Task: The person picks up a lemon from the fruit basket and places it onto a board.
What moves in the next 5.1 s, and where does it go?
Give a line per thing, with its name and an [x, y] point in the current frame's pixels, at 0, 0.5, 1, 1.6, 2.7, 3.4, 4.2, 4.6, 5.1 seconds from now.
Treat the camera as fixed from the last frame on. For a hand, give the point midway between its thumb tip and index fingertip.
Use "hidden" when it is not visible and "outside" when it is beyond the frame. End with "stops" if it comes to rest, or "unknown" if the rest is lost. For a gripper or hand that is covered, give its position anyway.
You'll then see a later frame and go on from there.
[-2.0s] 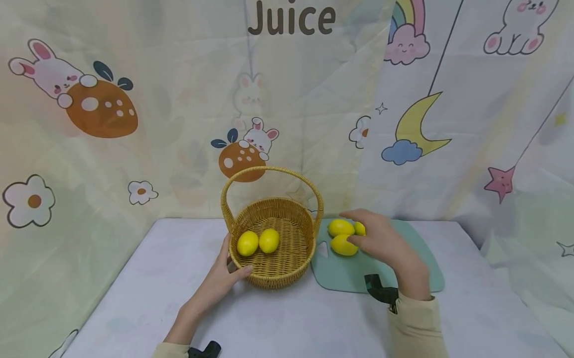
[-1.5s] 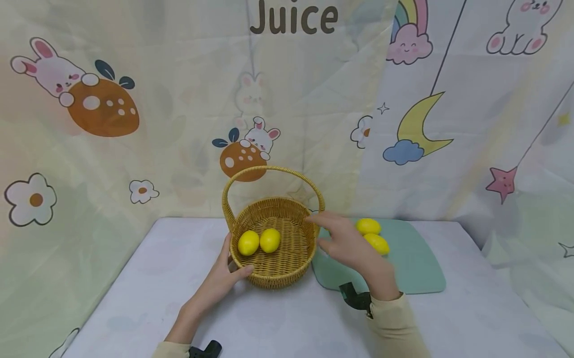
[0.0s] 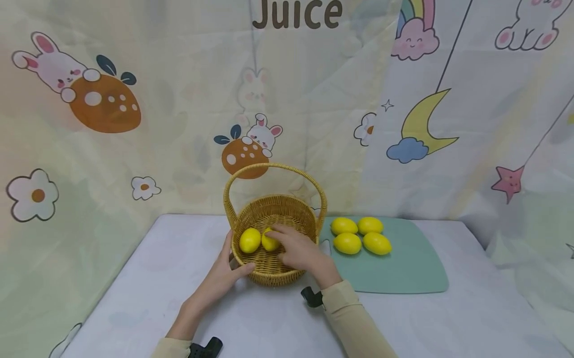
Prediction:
yellow lemon: [271, 239] [269, 251] [269, 263] [274, 259] [335, 244] [350, 264] [354, 265] stops
right hand: [275, 246] [276, 249] [270, 265] [275, 261] [335, 248] [354, 265] [357, 260] [355, 251] [325, 249]

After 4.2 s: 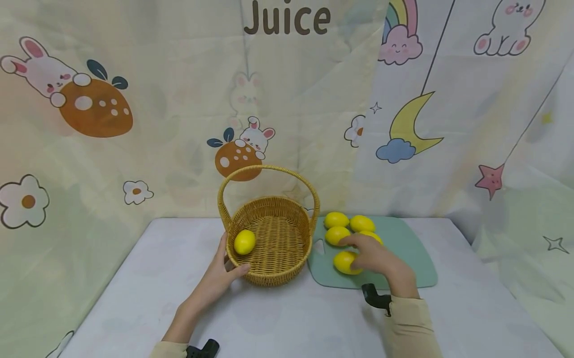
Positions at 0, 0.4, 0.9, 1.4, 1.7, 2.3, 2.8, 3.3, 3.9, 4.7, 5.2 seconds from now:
yellow lemon: [245, 242] [245, 242] [245, 242] [245, 242] [245, 242] [245, 242] [243, 243] [248, 255] [262, 259] [279, 252] [300, 250]
right hand: [349, 258] [347, 250] [318, 247] [291, 247] [279, 249] [258, 248] [246, 248] [248, 257] [260, 263] [277, 255] [299, 251]

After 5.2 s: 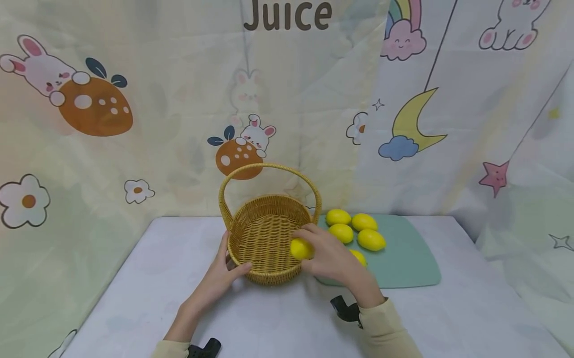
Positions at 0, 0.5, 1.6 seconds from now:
yellow lemon: [301, 249] [345, 243] [376, 258]
right hand: [300, 250] [344, 244] [377, 259]

